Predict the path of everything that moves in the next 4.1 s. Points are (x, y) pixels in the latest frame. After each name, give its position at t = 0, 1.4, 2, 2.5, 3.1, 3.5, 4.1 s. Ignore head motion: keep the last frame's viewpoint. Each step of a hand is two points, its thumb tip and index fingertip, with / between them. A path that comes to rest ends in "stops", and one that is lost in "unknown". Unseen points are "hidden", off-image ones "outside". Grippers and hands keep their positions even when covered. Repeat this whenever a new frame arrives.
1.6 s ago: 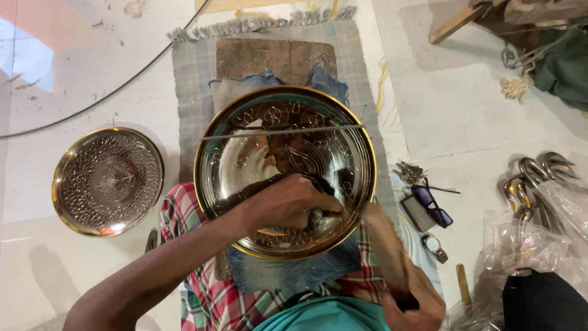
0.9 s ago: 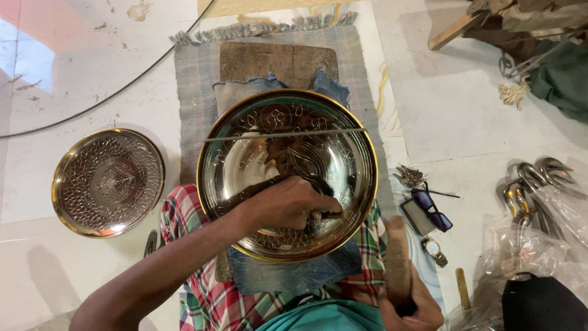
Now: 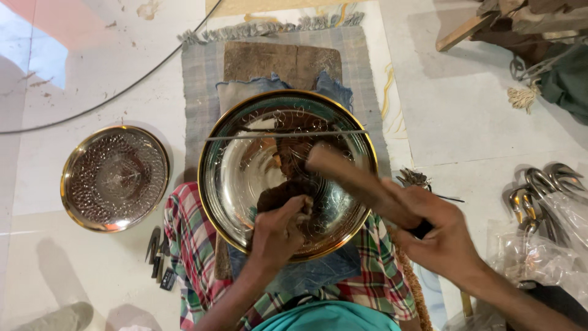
wooden mallet stick: (369, 190) (386, 224) (386, 247) (387, 266) (375, 196) (369, 203) (354, 205)
small metal engraving punch: (304, 210) hidden (326, 218) (326, 226) (305, 215) (296, 219) (305, 213)
left hand: (294, 213)/(309, 195) (298, 218)/(320, 203) (301, 221)/(337, 216) (298, 223)/(335, 224) (289, 228)/(303, 203) (289, 231)/(295, 210) (293, 218)/(310, 200)
right hand: (401, 230)/(385, 180) (398, 252)/(375, 205) (390, 283)/(403, 241) (388, 298)/(406, 264) (391, 236)/(383, 181) (390, 227)/(341, 175) (379, 243)/(356, 193)

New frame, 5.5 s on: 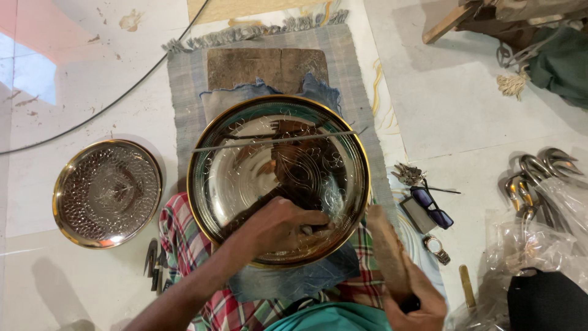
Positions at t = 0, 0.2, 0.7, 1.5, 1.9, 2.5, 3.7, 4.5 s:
wooden mallet stick: (391, 259) (419, 288) (380, 212) (357, 203) (345, 185) (361, 210) (357, 229) (391, 243)
small metal engraving punch: (318, 228) (322, 237) (308, 223) (296, 221) (297, 221) (309, 223) hidden (312, 219)
left hand: (316, 240)/(328, 223) (294, 236)/(332, 235) (293, 238)/(310, 211) (287, 232)/(292, 210) (291, 234)/(297, 213) (292, 241)/(310, 217) (286, 227)/(311, 212) (293, 223)/(319, 215)
right hand: (390, 287)/(403, 251) (386, 302)/(393, 270) (391, 250)/(401, 206) (379, 229)/(336, 178) (382, 216)/(348, 160) (394, 248)/(371, 193) (383, 267)/(375, 222) (395, 273)/(414, 237)

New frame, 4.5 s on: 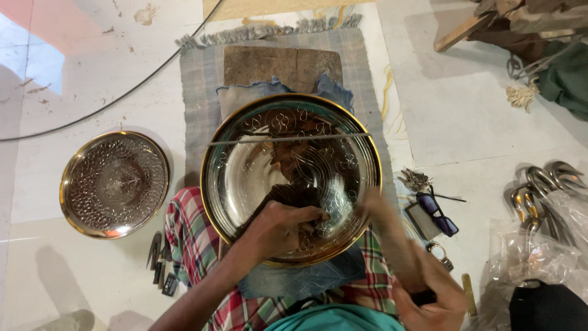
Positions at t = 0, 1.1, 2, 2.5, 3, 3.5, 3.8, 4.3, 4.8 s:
wooden mallet stick: (397, 248) (368, 204) (349, 197) (364, 199) (382, 176) (403, 266) (400, 243) (382, 204) (361, 191)
small metal engraving punch: (318, 221) (308, 221) (299, 219) (302, 233) (311, 223) (329, 239) (321, 230) (304, 233) (301, 228)
left hand: (299, 224)/(325, 216) (292, 237)/(308, 209) (293, 238)/(297, 220) (298, 241)/(302, 218) (297, 234)/(313, 210) (320, 240)/(338, 239) (305, 235)/(332, 221) (301, 240)/(304, 226) (301, 236)/(301, 230)
right hand: (400, 279)/(421, 243) (396, 234)/(364, 192) (371, 221)/(324, 173) (393, 225)/(329, 191) (399, 221)/(392, 163) (396, 285)/(416, 254) (403, 280)/(413, 238) (396, 228)/(334, 188) (378, 213)/(321, 179)

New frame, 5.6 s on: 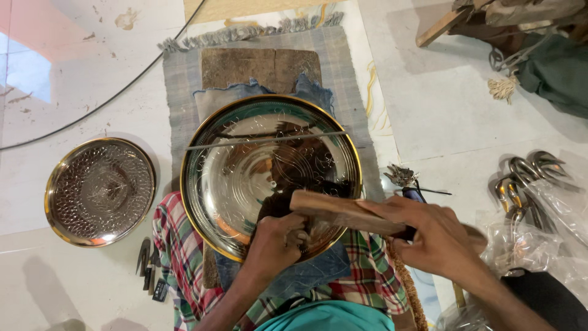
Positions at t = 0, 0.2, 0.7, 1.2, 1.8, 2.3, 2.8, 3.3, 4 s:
wooden mallet stick: (381, 220) (382, 236) (374, 263) (389, 179) (382, 226) (358, 207) (335, 206) (305, 194) (328, 203)
small metal engraving punch: (301, 230) (307, 231) (320, 234) (232, 202) (275, 218) (283, 229) (266, 240) (263, 230) (270, 239)
left hand: (297, 240)/(309, 223) (294, 241)/(318, 223) (314, 241)/(320, 240) (230, 199)/(228, 191) (273, 234)/(280, 217) (268, 253)/(279, 226) (265, 252)/(258, 219) (261, 251)/(263, 230) (268, 252)/(267, 228)
right hand: (392, 248)/(365, 200) (401, 267)/(383, 223) (386, 301)/(388, 255) (364, 200)/(373, 199) (365, 251)/(372, 237) (372, 252)/(366, 207) (359, 223)/(296, 183) (334, 217)/(285, 177) (343, 223)/(290, 185)

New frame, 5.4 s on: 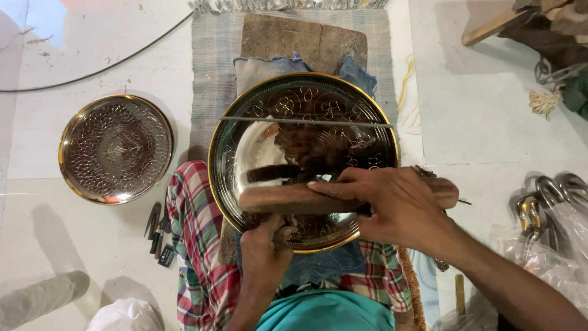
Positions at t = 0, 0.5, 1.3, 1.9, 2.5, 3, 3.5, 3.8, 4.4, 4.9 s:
wooden mallet stick: (347, 197) (370, 188) (377, 250) (395, 246) (376, 178) (354, 184) (354, 180) (356, 186) (377, 244) (380, 224)
small metal engraving punch: (288, 226) (283, 197) (334, 208) (334, 206) (305, 191) (292, 200) (293, 193) (309, 194) (329, 201) (327, 199)
left hand: (281, 235)/(283, 210) (291, 210)/(293, 198) (316, 204)/(343, 211) (315, 206)/(345, 206) (295, 206)/(308, 185) (289, 206)/(297, 186) (291, 210)/(293, 184) (293, 208)/(312, 182) (307, 200)/(342, 199) (304, 198)/(331, 195)
right hand: (350, 222)/(307, 175) (365, 234)/(378, 188) (372, 283)/(392, 252) (379, 272)/(402, 241) (397, 211)/(380, 155) (373, 207)/(325, 161) (377, 209)/(333, 153) (378, 218)/(361, 172) (375, 281)/(392, 244) (382, 260)/(394, 225)

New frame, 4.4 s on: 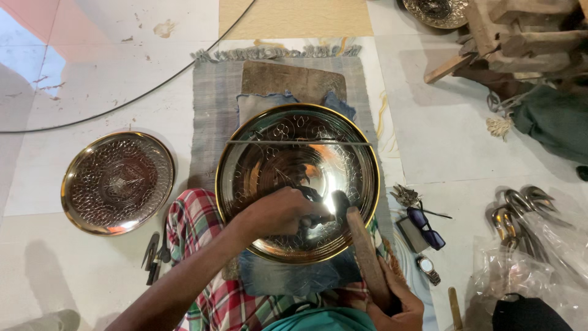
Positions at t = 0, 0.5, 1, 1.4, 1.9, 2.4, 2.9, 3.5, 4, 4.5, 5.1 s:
wooden mallet stick: (369, 261) (371, 240) (352, 178) (336, 194) (330, 187) (367, 227) (362, 254) (369, 264) (357, 243) (364, 221) (330, 196)
small metal engraving punch: (322, 219) (319, 217) (291, 214) (281, 219) (285, 220) (296, 225) (310, 225) (305, 218) (305, 221) (291, 223) (277, 224)
left hand: (301, 220)/(334, 216) (298, 218)/(323, 213) (282, 226)/(292, 205) (278, 232)/(279, 212) (282, 237)/(286, 215) (287, 232)/(299, 215) (297, 229)/(321, 223) (291, 224)/(316, 212) (288, 223)/(317, 221) (282, 239)/(290, 215) (281, 241)/(274, 216)
right hand: (371, 299)/(384, 260) (376, 276)/(384, 239) (371, 215)/(354, 164) (368, 220)/(309, 179) (366, 221)/(322, 172) (382, 251)/(357, 201) (385, 290)/(386, 250) (369, 300)/(378, 262) (376, 277)/(378, 238) (379, 247)/(352, 199) (366, 220)/(312, 180)

